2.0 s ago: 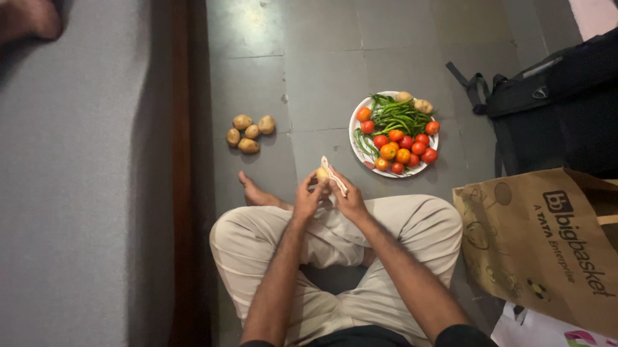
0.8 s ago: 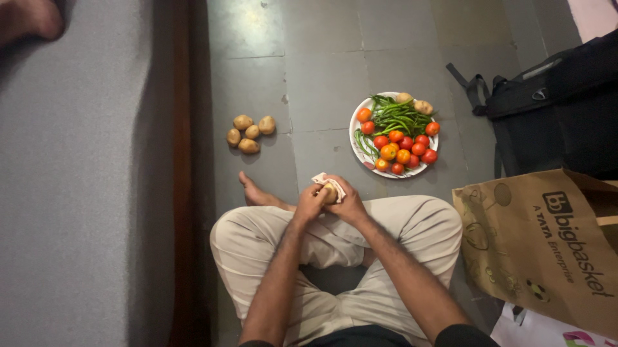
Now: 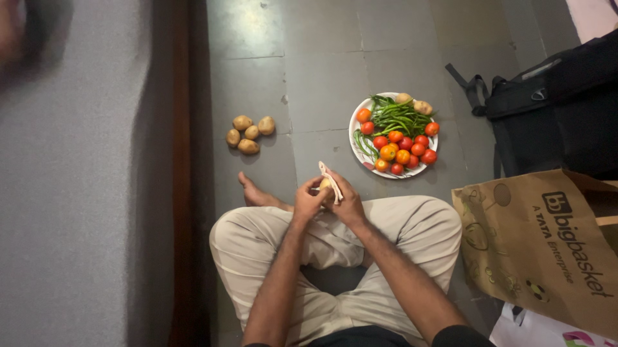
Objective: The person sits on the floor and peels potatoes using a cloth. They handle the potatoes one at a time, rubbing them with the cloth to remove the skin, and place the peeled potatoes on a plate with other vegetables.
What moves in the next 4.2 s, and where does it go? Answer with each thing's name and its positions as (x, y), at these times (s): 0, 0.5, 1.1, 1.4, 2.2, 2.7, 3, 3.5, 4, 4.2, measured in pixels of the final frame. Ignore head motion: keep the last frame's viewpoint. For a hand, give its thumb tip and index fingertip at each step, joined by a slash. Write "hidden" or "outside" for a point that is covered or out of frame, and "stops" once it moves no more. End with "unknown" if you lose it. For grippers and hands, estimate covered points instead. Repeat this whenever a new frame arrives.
light brown potato: (325, 186) (317, 178) (314, 179) (318, 180) (320, 181) (321, 179) (322, 178) (318, 180) (331, 185) (332, 183)
left hand: (328, 188)/(324, 177) (320, 181)/(315, 173) (319, 180)/(310, 175) (320, 183)/(315, 168) (324, 185)/(316, 170) (324, 182)/(316, 170) (324, 182)/(315, 170) (326, 183)/(313, 177) (331, 191)/(326, 173) (332, 190)/(324, 173)

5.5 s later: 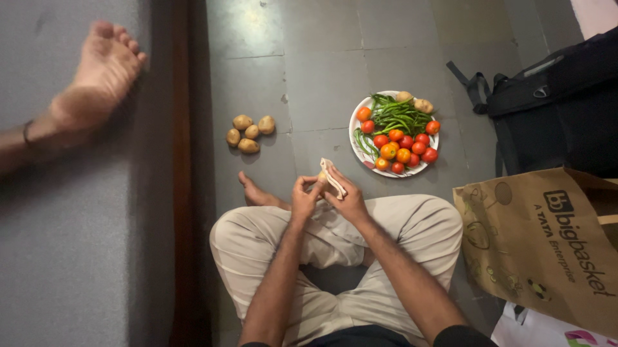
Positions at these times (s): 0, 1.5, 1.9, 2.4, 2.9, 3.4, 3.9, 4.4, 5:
light brown potato: (323, 179) (319, 180) (317, 180) (321, 180) (322, 180) (319, 179) (323, 182) (332, 182) (309, 173)
left hand: (321, 182)/(317, 180) (327, 188)/(313, 171) (327, 186)/(310, 173) (327, 187)/(314, 169) (328, 190)/(318, 169) (325, 187)/(313, 169) (327, 192)/(320, 170) (336, 193)/(325, 171) (314, 177)/(303, 167)

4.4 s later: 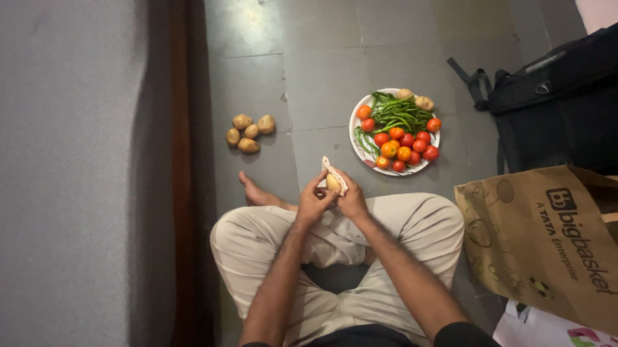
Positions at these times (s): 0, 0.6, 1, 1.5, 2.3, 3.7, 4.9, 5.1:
light brown potato: (333, 182) (310, 173) (335, 185) (330, 178) (337, 184) (333, 184) (321, 174) (306, 168)
folded pale pink cloth: (335, 173) (328, 180) (340, 172) (339, 173) (337, 167) (335, 168) (334, 180) (328, 184)
left hand: (337, 193)/(326, 171) (315, 177)/(304, 167) (338, 193)/(338, 183) (330, 187)/(323, 172) (339, 193)/(337, 177) (337, 193)/(330, 174) (326, 182)/(314, 166) (312, 174)/(298, 161)
right hand: (328, 190)/(333, 168) (327, 191)/(326, 172) (341, 181)/(338, 165) (350, 170)/(337, 172) (346, 171)/(338, 162) (340, 175)/(332, 163) (340, 175)/(334, 175) (333, 181)/(328, 184)

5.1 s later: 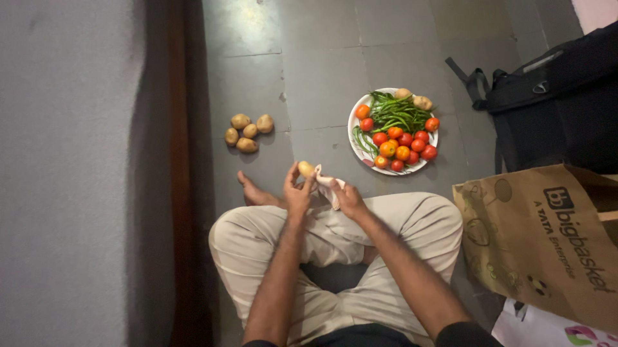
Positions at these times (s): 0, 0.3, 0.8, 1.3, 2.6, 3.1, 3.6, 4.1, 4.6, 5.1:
light brown potato: (306, 169) (304, 167) (333, 189) (329, 183) (320, 176) (313, 167) (246, 137) (240, 138) (238, 136) (231, 161)
folded pale pink cloth: (327, 185) (325, 183) (334, 169) (334, 172) (333, 181) (331, 182) (317, 184) (315, 186) (312, 183) (328, 155)
left hand: (312, 175)/(298, 162) (310, 174)/(296, 161) (340, 200)/(335, 179) (334, 192)/(326, 179) (312, 175)/(310, 166) (319, 175)/(307, 159) (254, 145)/(237, 131) (247, 145)/(235, 132) (237, 141)/(232, 135) (258, 134)/(253, 124)
right hand: (332, 181)/(327, 185) (328, 189)/(325, 182) (347, 171)/(337, 161) (340, 179)/(334, 165) (342, 172)/(328, 182) (343, 171)/(328, 175) (332, 173)/(320, 176) (330, 175)/(315, 178) (329, 171)/(315, 173) (337, 152)/(338, 141)

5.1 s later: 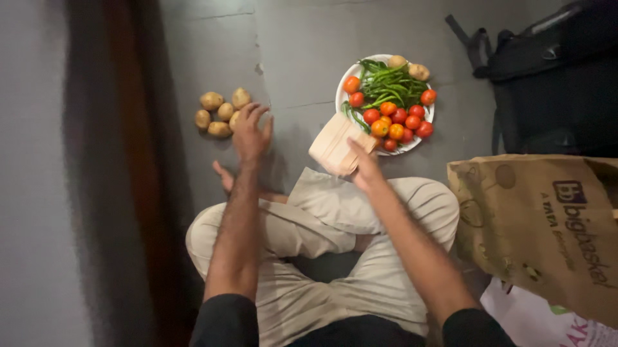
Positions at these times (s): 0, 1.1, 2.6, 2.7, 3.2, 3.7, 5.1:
folded pale pink cloth: (340, 145) (387, 105) (377, 123) (357, 141) (345, 168) (346, 165) (351, 165)
light brown potato: (418, 71) (358, 84) (348, 115) (338, 134) (335, 164) (336, 163) (338, 159)
left hand: (270, 119)/(266, 109) (359, 96)/(364, 77) (355, 126)/(343, 106) (347, 142)/(335, 122) (338, 173)/(328, 153) stops
right hand: (350, 142)/(351, 131) (398, 102)/(398, 95) (376, 127)/(383, 119) (351, 144)/(352, 140) (345, 164)/(341, 159) (346, 169)/(340, 166) (348, 163)/(345, 160)

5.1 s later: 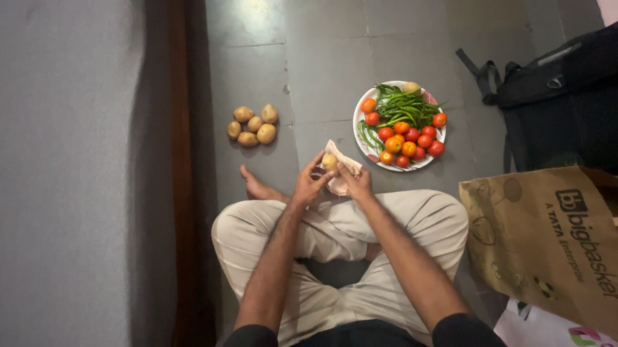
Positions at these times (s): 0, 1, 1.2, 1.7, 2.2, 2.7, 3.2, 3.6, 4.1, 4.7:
folded pale pink cloth: (343, 167) (335, 164) (337, 162) (334, 163) (325, 171) (333, 164) (331, 166) (324, 173) (335, 164) (348, 155)
light brown potato: (329, 162) (323, 160) (330, 167) (329, 171) (311, 155) (327, 170) (326, 169) (309, 154) (323, 160) (340, 171)
left hand: (333, 176)/(323, 153) (323, 166)/(321, 156) (328, 170)/(328, 165) (331, 176)/(328, 163) (315, 161)/(307, 148) (329, 173)/(327, 158) (328, 173)/(323, 158) (312, 161)/(306, 148) (323, 164)/(321, 154) (338, 180)/(339, 164)
right hand: (340, 165)/(337, 162) (329, 180)/(329, 166) (329, 183)/(332, 165) (329, 184)/(332, 156) (329, 186)/(324, 164) (330, 187)/(335, 156) (332, 186)/(335, 154) (327, 186)/(322, 165) (330, 176)/(331, 158) (350, 160)/(340, 159)

